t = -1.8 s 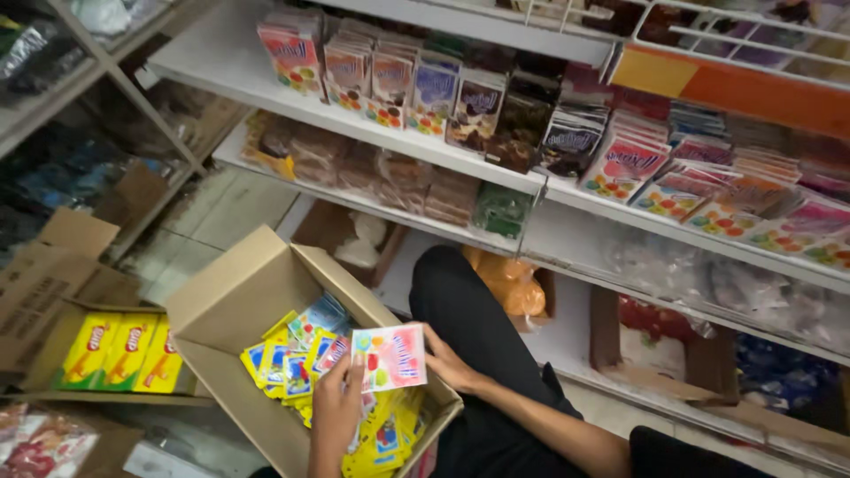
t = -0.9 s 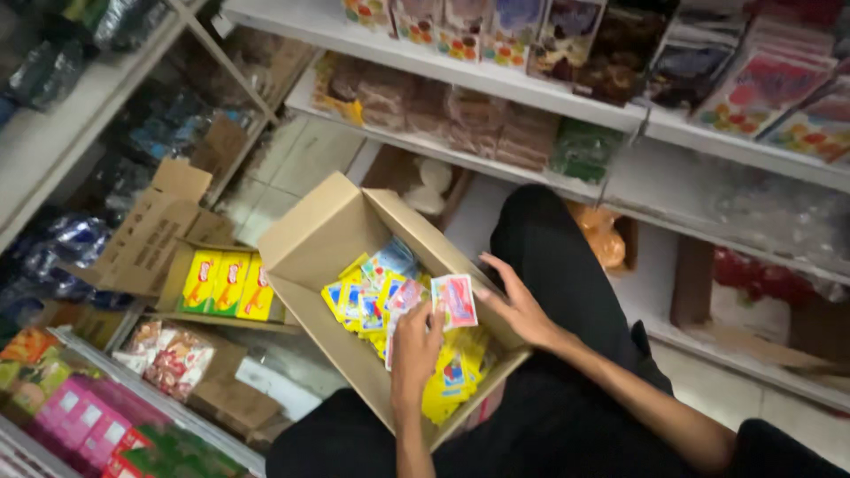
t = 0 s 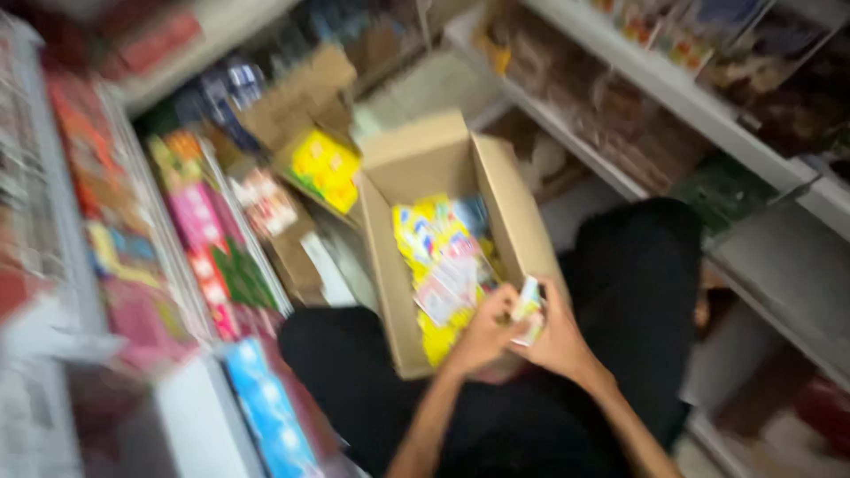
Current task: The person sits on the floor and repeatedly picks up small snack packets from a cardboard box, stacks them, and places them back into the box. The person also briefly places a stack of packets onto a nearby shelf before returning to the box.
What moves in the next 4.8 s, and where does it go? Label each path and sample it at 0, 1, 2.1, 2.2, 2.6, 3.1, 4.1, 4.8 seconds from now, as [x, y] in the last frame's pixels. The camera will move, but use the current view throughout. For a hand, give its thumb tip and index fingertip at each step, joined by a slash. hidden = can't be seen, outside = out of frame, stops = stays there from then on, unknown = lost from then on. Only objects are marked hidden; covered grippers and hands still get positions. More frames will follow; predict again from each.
pink Nutrijell packet: [527, 312] [576, 207] [788, 438] outside [744, 401] [607, 351] [796, 383] [661, 277]
left hand: [526, 321]/[513, 315] [472, 279]/[470, 256] [582, 347]/[579, 317] [591, 358]/[585, 331] [679, 465]/[688, 412] [572, 346]/[560, 337] [679, 401]/[676, 319] [585, 315]/[574, 235]
right hand: [500, 332]/[520, 282] [554, 236]/[580, 191] outside/[748, 382] outside [770, 413]/[760, 384] [654, 344]/[645, 329] outside/[847, 408] [699, 287]/[704, 289]

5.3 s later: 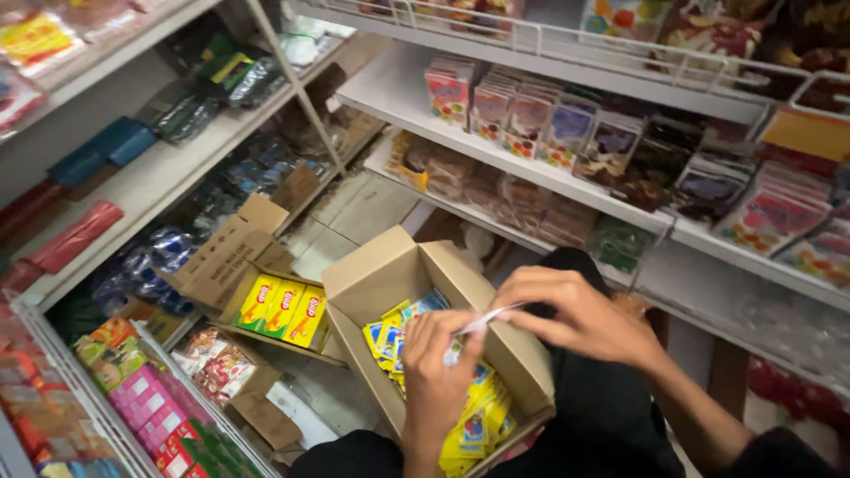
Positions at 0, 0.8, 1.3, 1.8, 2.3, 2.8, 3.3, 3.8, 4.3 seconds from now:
pink Nutrijell packet: [481, 323] [429, 231] [403, 227] [338, 255] [413, 406] [443, 388] [535, 362] [620, 367] [450, 414]
small Nutrijell display carton with packets: hidden outside outside [410, 134] [481, 394] [486, 428] [597, 411] [665, 394] [489, 397]
left hand: [482, 332]/[465, 317] [397, 220]/[409, 238] [375, 214]/[391, 227] [330, 275]/[316, 266] [437, 407]/[408, 388] [444, 398]/[409, 387] [559, 400]/[514, 345] [637, 378]/[575, 315] [477, 401]/[446, 396]
right hand: [505, 319]/[496, 308] [415, 25]/[417, 20] outside [405, 185]/[430, 144] [479, 439]/[498, 418] [492, 468]/[509, 444] [608, 472]/[625, 450] [676, 469]/[705, 444] [523, 433]/[483, 369]

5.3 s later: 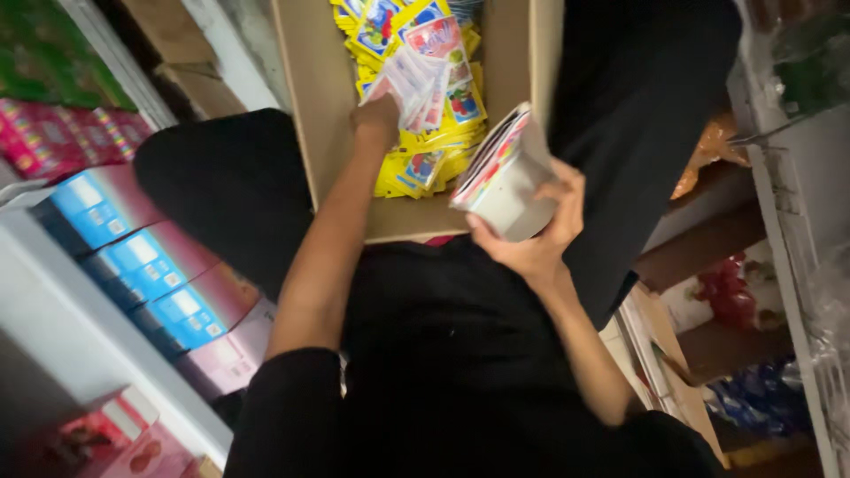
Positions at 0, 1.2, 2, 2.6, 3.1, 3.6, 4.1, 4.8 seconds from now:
small Nutrijell display carton with packets: [509, 177] outside outside outside outside outside outside outside
pink Nutrijell packet: hidden [431, 100] outside outside outside outside outside outside
left hand: [399, 120]/[397, 102] [440, 50]/[420, 49] [435, 28]/[441, 16] outside outside outside outside outside
right hand: [473, 212]/[538, 196] outside outside outside outside outside outside outside

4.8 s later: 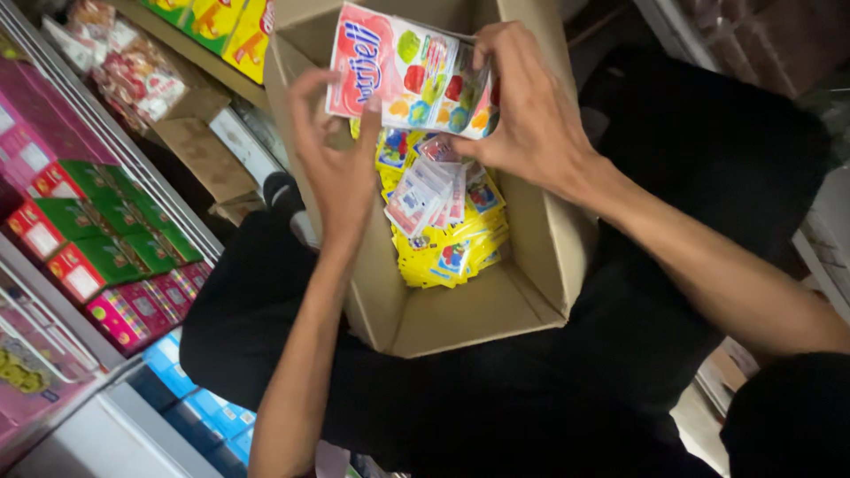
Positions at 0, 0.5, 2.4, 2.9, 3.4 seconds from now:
small Nutrijell display carton with packets: [465, 92] [440, 118] hidden [491, 91] [482, 88]
pink Nutrijell packet: [392, 69] [396, 97] hidden hidden hidden
pink Nutrijell packet: hidden hidden [424, 182] [400, 170] [360, 158]
left hand: [385, 106]/[351, 76] [432, 112]/[390, 68] [403, 193]/[406, 186] [426, 201]/[431, 197] [358, 164]/[346, 163]
right hand: [458, 139]/[482, 62] [442, 164]/[451, 100] unknown

